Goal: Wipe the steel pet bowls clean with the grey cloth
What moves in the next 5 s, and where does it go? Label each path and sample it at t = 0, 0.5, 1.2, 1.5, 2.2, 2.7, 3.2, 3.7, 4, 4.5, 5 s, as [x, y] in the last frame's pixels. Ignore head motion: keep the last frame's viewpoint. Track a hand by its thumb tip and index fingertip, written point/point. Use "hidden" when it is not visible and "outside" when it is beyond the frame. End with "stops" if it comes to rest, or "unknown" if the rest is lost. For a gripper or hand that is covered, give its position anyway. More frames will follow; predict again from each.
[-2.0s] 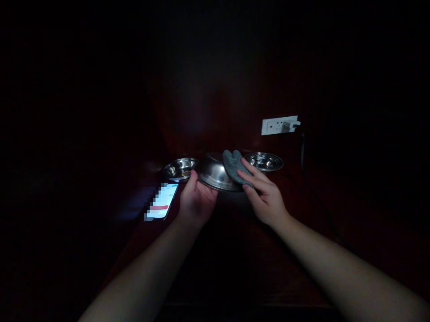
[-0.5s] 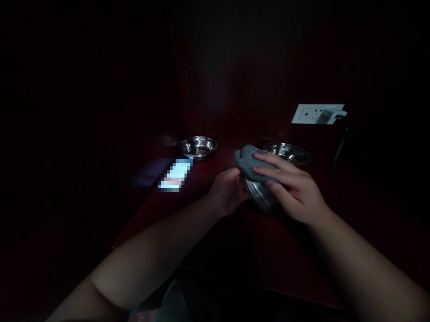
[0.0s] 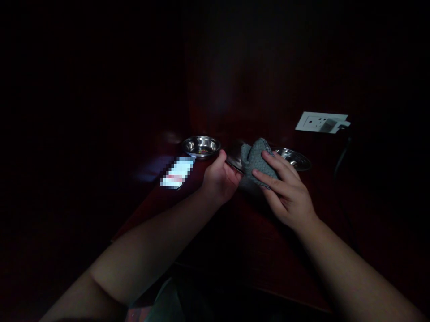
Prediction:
steel pet bowl: [246, 161] [250, 156] [268, 175] [270, 183] [268, 188] [259, 177] [245, 162] [248, 157] [255, 163] [261, 170] [264, 175]
grey cloth: [259, 162] [283, 148] [297, 147] [288, 149] [271, 160] [258, 164] [259, 164] [277, 154] [277, 155] [283, 155] [286, 154]
left hand: [225, 149]/[243, 143] [224, 146]/[239, 140] [250, 159]/[261, 167] [258, 167]/[267, 178] [258, 168]/[267, 175] [250, 160]/[259, 157] [237, 154]/[248, 147] [237, 153]/[252, 147] [242, 156]/[256, 152] [250, 162]/[263, 163] [245, 163]/[259, 170]
right hand: [264, 186]/[252, 173] [285, 173]/[282, 156] [297, 164]/[296, 152] [295, 164]/[291, 154] [280, 174]/[274, 157] [266, 186]/[258, 168] [265, 184]/[257, 168] [280, 169]/[277, 154] [283, 166]/[277, 155] [286, 164]/[280, 156] [287, 164]/[281, 157]

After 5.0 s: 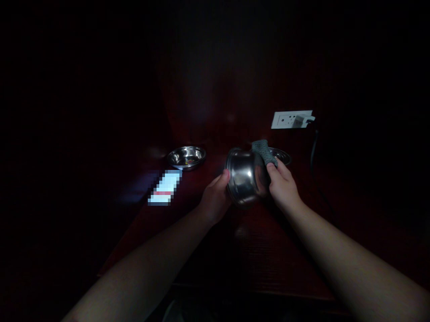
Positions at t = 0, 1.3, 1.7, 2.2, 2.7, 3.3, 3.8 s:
steel pet bowl: [247, 176] [244, 192] [242, 194] [237, 178] [225, 166] [230, 169] [243, 173]
grey cloth: [264, 153] [246, 164] [239, 170] [229, 177] [237, 168] [258, 156] [264, 158]
left hand: [228, 168]/[242, 172] [224, 167]/[235, 175] [229, 168]/[236, 173] [215, 165]/[231, 164] [202, 161]/[218, 151] [206, 162]/[214, 162] [223, 171]/[230, 188]
right hand: [267, 162]/[261, 157] [256, 178]/[246, 160] [250, 187]/[237, 170] [244, 193]/[229, 180] [247, 184]/[234, 170] [262, 164]/[255, 158] [266, 163]/[260, 165]

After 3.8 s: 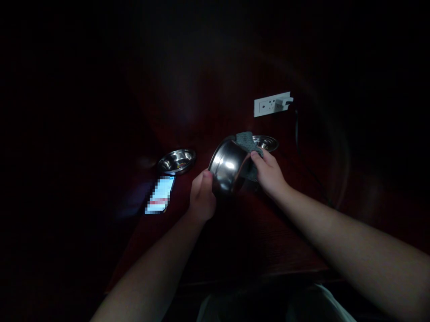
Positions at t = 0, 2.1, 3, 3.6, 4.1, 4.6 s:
steel pet bowl: [228, 165] [212, 158] [221, 170] [229, 176] [226, 183] [220, 163]
grey cloth: [248, 147] [216, 174] [243, 145] [235, 150] [222, 168] [211, 183]
left hand: [208, 168]/[218, 183] [183, 167]/[196, 155] [193, 162]/[204, 162] [203, 165]/[212, 175] [209, 172]/[211, 175] [189, 165]/[208, 160]
right hand: [251, 151]/[246, 154] [229, 186]/[213, 178] [247, 154]/[241, 148] [244, 160]/[234, 146] [233, 181]/[217, 165] [222, 195]/[207, 189]

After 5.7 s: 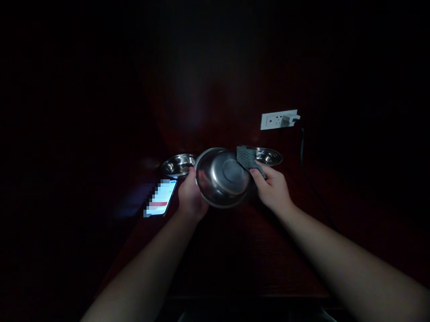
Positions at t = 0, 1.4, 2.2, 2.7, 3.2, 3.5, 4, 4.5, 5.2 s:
steel pet bowl: [222, 177] [233, 192] [218, 181] [219, 181] [219, 182] [218, 180] [215, 175] [218, 169] [229, 161]
grey cloth: [248, 159] [223, 189] [230, 171] [235, 167] [237, 168] [245, 168] [243, 195] [236, 204] [239, 189]
left hand: [194, 168]/[203, 165] [212, 178]/[219, 177] [192, 173]/[200, 167] [192, 173]/[201, 168] [191, 173]/[199, 168] [190, 173]/[198, 169] [186, 172]/[197, 170] [193, 172]/[209, 172] [225, 185]/[237, 187]
right hand: [251, 169]/[245, 161] [233, 203]/[219, 190] [240, 188]/[230, 171] [243, 181]/[235, 166] [243, 181]/[236, 166] [243, 180]/[238, 169] [239, 189]/[244, 197] [232, 201]/[240, 209] [232, 199]/[239, 200]

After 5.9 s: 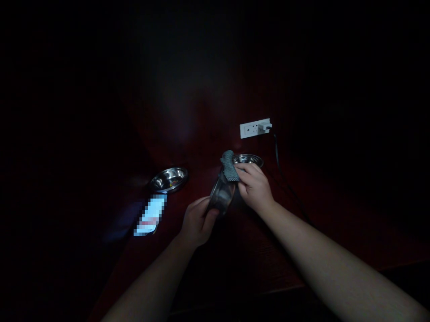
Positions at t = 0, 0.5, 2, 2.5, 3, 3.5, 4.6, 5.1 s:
steel pet bowl: [223, 190] [224, 195] [203, 175] [198, 172] [212, 182] [206, 183] [210, 183] [214, 188]
grey cloth: [230, 166] [231, 169] [219, 207] [219, 197] [232, 185] [226, 193] [229, 175] [231, 172]
left hand: [218, 208]/[221, 213] [218, 219]/[221, 218] [208, 199]/[219, 189] [210, 198]/[217, 187] [206, 202]/[220, 195] [200, 207]/[216, 193] [206, 202]/[221, 198] [206, 208]/[223, 204]
right hand: [240, 177]/[225, 171] [236, 182]/[230, 182] [218, 208]/[224, 212] [225, 198]/[226, 203] [234, 185]/[231, 187] [225, 197]/[222, 196] [231, 185]/[224, 168] [234, 181]/[227, 168]

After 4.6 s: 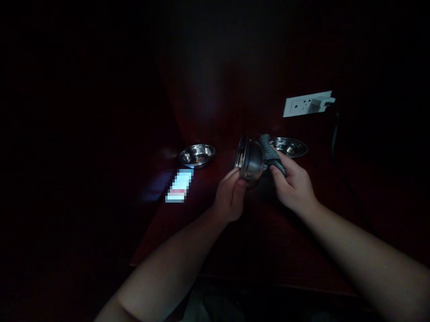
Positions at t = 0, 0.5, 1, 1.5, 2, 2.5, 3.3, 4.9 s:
steel pet bowl: [251, 160] [256, 166] [257, 165] [245, 154] [239, 151] [241, 154] [257, 168] [249, 181]
grey cloth: [271, 155] [272, 152] [277, 174] [258, 189] [260, 185] [266, 181] [280, 157] [270, 156]
left hand: [245, 180]/[260, 179] [246, 186]/[263, 185] [247, 191]/[266, 187] [245, 186]/[260, 174] [248, 178]/[260, 166] [254, 178]/[259, 180] [249, 178]/[258, 187] [221, 165]/[234, 168]
right hand: [271, 167]/[265, 146] [275, 163]/[268, 147] [263, 175]/[257, 167] [257, 187]/[257, 184] [259, 187]/[262, 184] [266, 183]/[270, 178] [283, 167]/[286, 152] [269, 163]/[265, 153]

